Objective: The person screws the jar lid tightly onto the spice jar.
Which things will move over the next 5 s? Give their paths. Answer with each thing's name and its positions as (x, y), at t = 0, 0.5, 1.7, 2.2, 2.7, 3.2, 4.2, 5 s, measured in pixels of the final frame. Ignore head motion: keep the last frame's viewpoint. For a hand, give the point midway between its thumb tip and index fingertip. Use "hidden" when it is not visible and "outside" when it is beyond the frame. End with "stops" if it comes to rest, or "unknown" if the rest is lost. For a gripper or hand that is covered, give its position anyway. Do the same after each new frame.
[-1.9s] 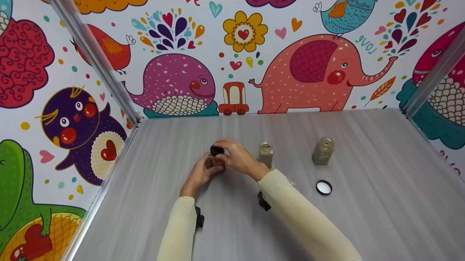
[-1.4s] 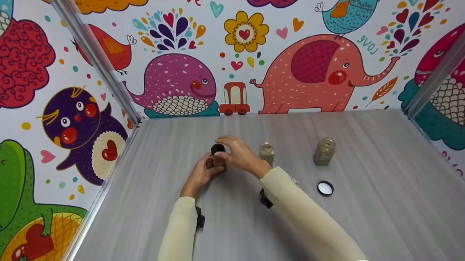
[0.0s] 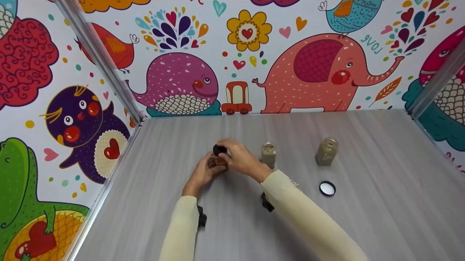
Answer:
left hand: (223, 161) (223, 162) (223, 161) (223, 161) (223, 162) (223, 162) (219, 162) (228, 176)
right hand: (218, 153) (218, 154) (217, 154) (218, 154) (218, 154) (218, 153) (218, 153) (237, 169)

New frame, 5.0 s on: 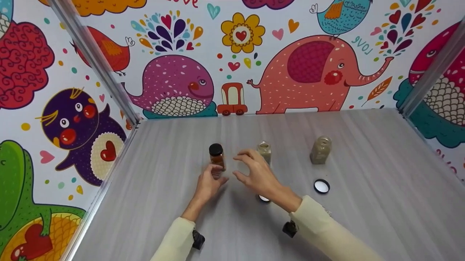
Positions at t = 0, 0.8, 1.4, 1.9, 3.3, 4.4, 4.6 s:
black jar lid: (264, 199) (264, 199) (264, 199) (264, 199) (263, 194) (270, 173) (270, 170)
left hand: (225, 176) (253, 170) (258, 157) (263, 155) stops
right hand: (233, 169) (261, 184) (265, 193) (266, 197) (264, 198) (270, 176) (269, 172)

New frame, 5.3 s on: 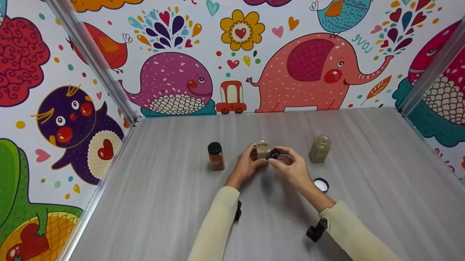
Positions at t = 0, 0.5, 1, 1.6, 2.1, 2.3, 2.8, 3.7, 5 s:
black jar lid: (272, 154) (274, 145) (271, 140) (268, 139) (264, 141) stops
right hand: (272, 158) (272, 148) (269, 144) (266, 142) (263, 144) (263, 144) (262, 147) stops

